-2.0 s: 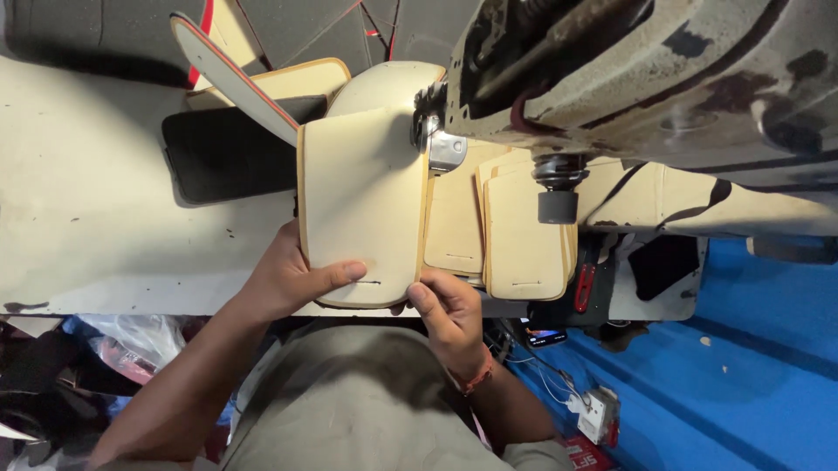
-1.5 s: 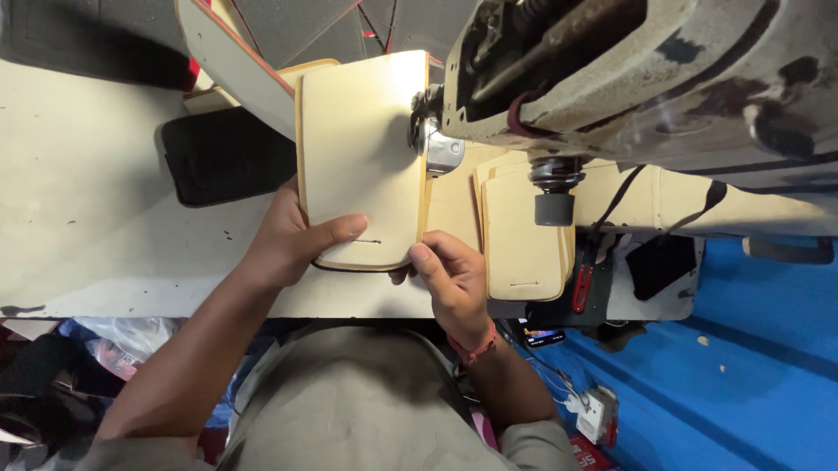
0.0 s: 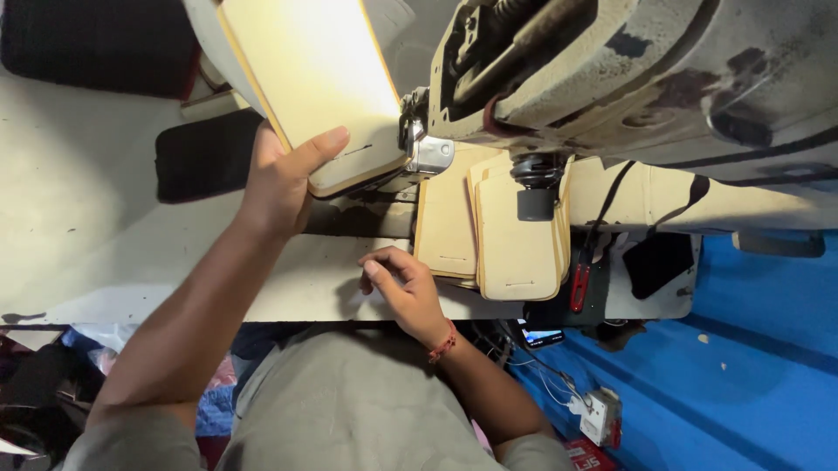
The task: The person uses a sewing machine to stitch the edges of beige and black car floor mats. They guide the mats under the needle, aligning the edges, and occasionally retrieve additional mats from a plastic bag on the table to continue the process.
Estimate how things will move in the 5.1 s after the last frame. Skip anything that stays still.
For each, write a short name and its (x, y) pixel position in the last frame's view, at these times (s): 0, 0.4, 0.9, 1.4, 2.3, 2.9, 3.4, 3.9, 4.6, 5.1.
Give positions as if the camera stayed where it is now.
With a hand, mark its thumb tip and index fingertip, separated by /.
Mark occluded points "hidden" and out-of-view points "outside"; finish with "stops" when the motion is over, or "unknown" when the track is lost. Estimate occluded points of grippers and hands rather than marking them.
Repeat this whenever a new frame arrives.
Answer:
beige mat with tan edging: (314, 85) (303, 134) (301, 172) (297, 145) (294, 164) (339, 198) (347, 201) (342, 200) (353, 207) (357, 208)
black and beige mat with red trim: hidden hidden (290, 89) (279, 68) (182, 129) (205, 150) (205, 146) (202, 148) (202, 149) (219, 185)
black and beige mat with red trim: (216, 46) (195, 43) (152, 118) (152, 113) (149, 193) (147, 250) (216, 315) (187, 329) stops
left hand: (339, 137)/(341, 105) (340, 195)/(343, 179) (372, 206)/(370, 204) (362, 182)/(365, 177) (338, 179)/(373, 185) (370, 203)/(413, 188) (377, 197)/(419, 183) (411, 369)/(429, 345) (329, 222)/(313, 171) (342, 225)/(317, 163)
right hand: (370, 267)/(362, 269) (363, 278)/(358, 277) (362, 280)/(356, 276) (364, 278)/(359, 273) (370, 287)/(365, 279) (368, 280)/(362, 271) (371, 282)/(368, 273) (367, 293)/(370, 280) (395, 279)/(369, 274) (407, 273)/(389, 280)

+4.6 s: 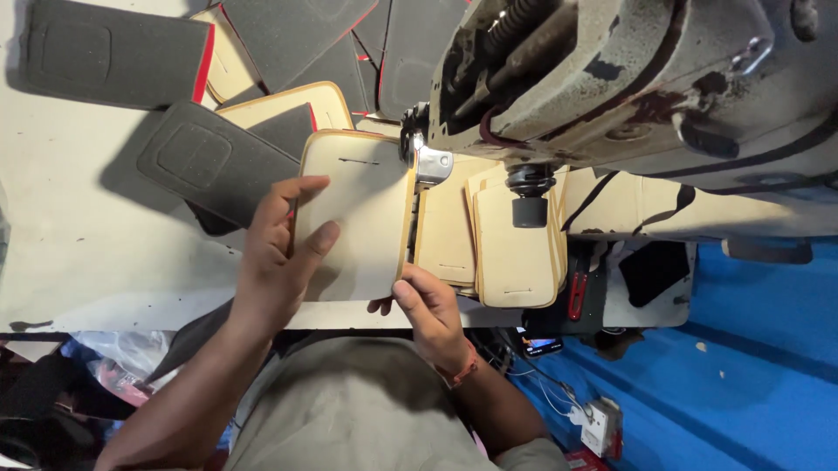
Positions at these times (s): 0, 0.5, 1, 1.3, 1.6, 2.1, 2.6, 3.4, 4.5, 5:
beige mat with tan edging: (356, 216) (361, 217) (358, 215) (360, 215) (356, 210) (360, 186) (358, 150) (347, 94) hidden (335, 105)
black and beige mat with red trim: (216, 160) (232, 193) (237, 198) (228, 196) (226, 194) (224, 201) (223, 221) (230, 215) (342, 255) (242, 112)
black and beige mat with red trim: (194, 338) (194, 338) (194, 338) (194, 338) (194, 338) (275, 307) (334, 285) (303, 246) (283, 262) (283, 262)
sewing machine lever: (767, 251) (767, 251) (767, 251) (767, 251) (767, 251) (767, 251) (767, 251) (750, 258) (741, 256) (743, 249)
left hand: (335, 230)/(319, 181) (348, 233)/(324, 174) (350, 208)/(360, 164) (359, 216)/(336, 156) (359, 239)/(307, 166) (362, 205)/(320, 140) (360, 163)/(314, 97) (349, 107)/(295, 38) (330, 287)/(327, 283) (287, 131)/(276, 97)
right hand: (399, 286)/(373, 281) (410, 280)/(392, 287) (411, 282)/(389, 287) (414, 281)/(397, 284) (413, 278)/(398, 280) (416, 253)/(402, 257) (417, 213)/(403, 222) (680, 245)/(724, 242) (694, 239)/(736, 236) (678, 237)/(726, 231)

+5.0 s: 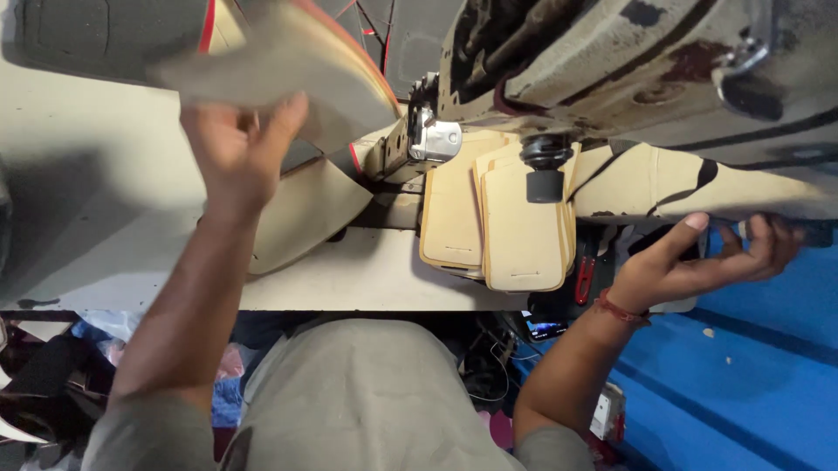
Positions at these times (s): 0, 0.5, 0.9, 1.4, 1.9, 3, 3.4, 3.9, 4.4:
beige mat with tan edging: (351, 72) (360, 98) stops
black and beige mat with red trim: (255, 76) (250, 193) stops
clear plastic bag with green print: outside outside outside (168, 97) (174, 103) (14, 190) (56, 198) (20, 212) (93, 174)
stack of black fabric pieces: hidden hidden hidden hidden hidden (23, 201) (104, 216) (117, 216) (129, 215)
left hand: (297, 104)/(287, 68) (80, 188)/outside (46, 199)/outside (323, 214)/(328, 153) (245, 154)/(247, 102) outside outside outside outside
right hand: (696, 222)/(746, 216) (695, 232)/(767, 238) (546, 283)/(588, 280) (338, 234)/(336, 178) (361, 148)/(350, 133) (140, 205)/(36, 134) (115, 230)/(63, 181) (76, 232)/(41, 170) (134, 200)/(133, 143)

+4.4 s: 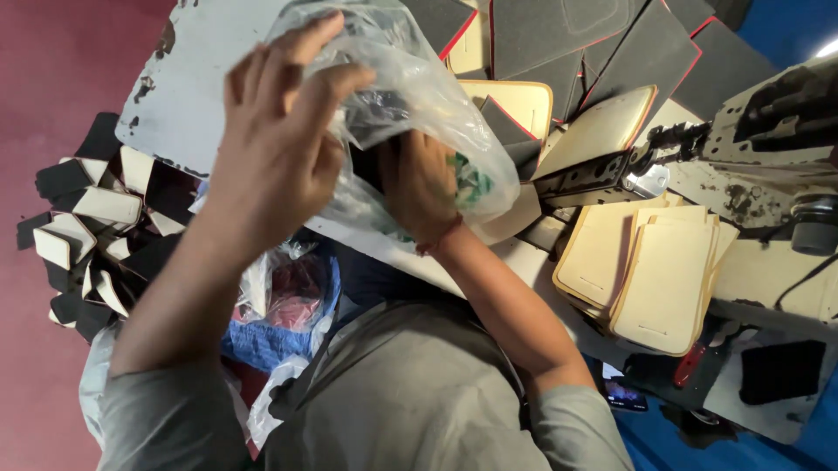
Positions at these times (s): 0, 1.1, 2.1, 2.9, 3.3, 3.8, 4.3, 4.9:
clear plastic bag with green print: (386, 118) (399, 143) (367, 122) (298, 104) (472, 188) stops
stack of black fabric pieces: (369, 160) (346, 166) (536, 188) (544, 210) (571, 248) (554, 267) (608, 320) (544, 267)
left hand: (312, 132)/(349, 72) (274, 194)/(241, 112) (216, 26)/(229, 33) (209, 76)/(178, 55) (503, 255)/(503, 162) (499, 248)/(504, 225) (516, 250)/(519, 233) (509, 240)/(501, 229)
right hand: (379, 149)/(403, 104) (358, 202)/(375, 138) (480, 213)/(496, 192) (556, 271)/(566, 231) (583, 299)/(573, 258) (596, 304)/(591, 273) (647, 341)/(648, 292) (565, 296)/(578, 269)

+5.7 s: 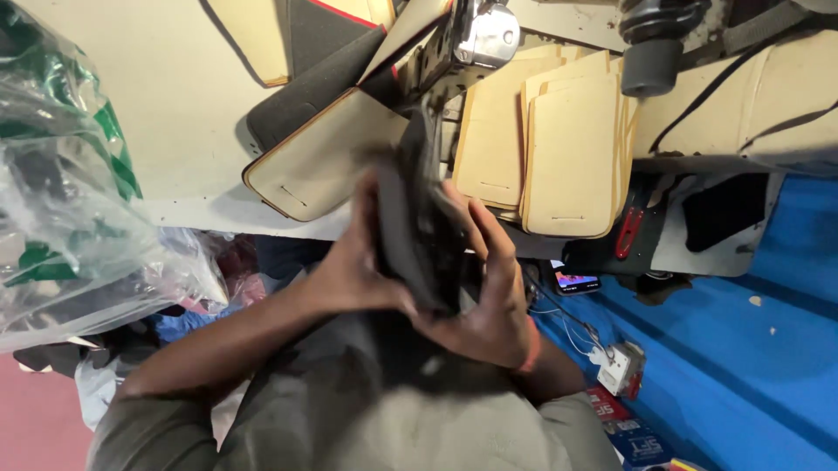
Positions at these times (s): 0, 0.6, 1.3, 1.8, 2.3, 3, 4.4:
stack of black fabric pieces: (416, 222) (427, 237) (442, 231) (421, 202) (444, 192) (421, 237) (421, 237)
beige mat with tan edging: (574, 157) (574, 157) (574, 157) (574, 157) (574, 157) (574, 157) (418, 205)
left hand: (411, 299)/(371, 163) (371, 219)/(408, 173) (404, 270)/(401, 171) (389, 193)/(363, 143) (397, 221)/(369, 158) (403, 217)/(403, 184) (386, 202)/(401, 172)
right hand: (415, 302)/(480, 201) (458, 256)/(527, 183) (446, 250)/(532, 184) (445, 207)/(483, 152) (454, 223)/(477, 201) (561, 196)/(629, 168) (462, 239)/(473, 217)

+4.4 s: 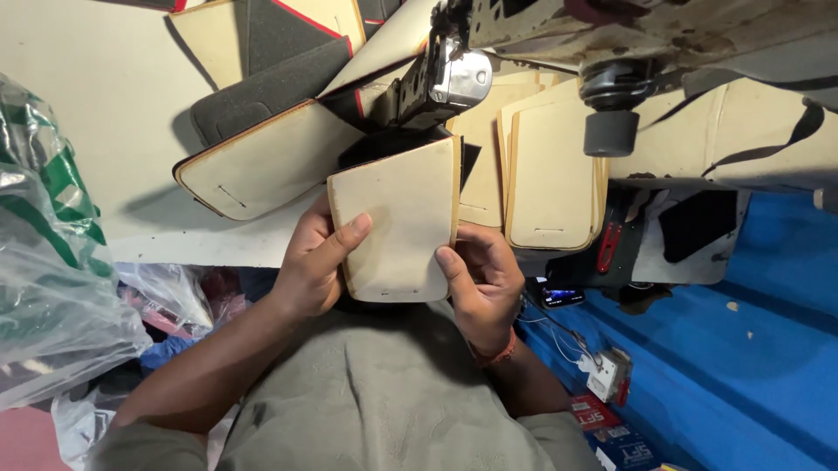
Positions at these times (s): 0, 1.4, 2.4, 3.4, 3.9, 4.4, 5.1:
beige mat with tan edging: (395, 222) (372, 180) (375, 159) (378, 144) (373, 142) (370, 141) (370, 135)
left hand: (364, 221)/(378, 189) (362, 173)/(352, 137) (362, 123)/(351, 84) (361, 111)/(355, 62) (354, 105)/(355, 62) (362, 178)/(357, 146) (361, 199)/(361, 153)
right hand: (443, 253)/(452, 231) (439, 153)/(422, 155) (787, 183)/outside (765, 174)/(826, 174) (504, 219)/(499, 189) (426, 228)/(415, 234) (420, 236)/(398, 232)

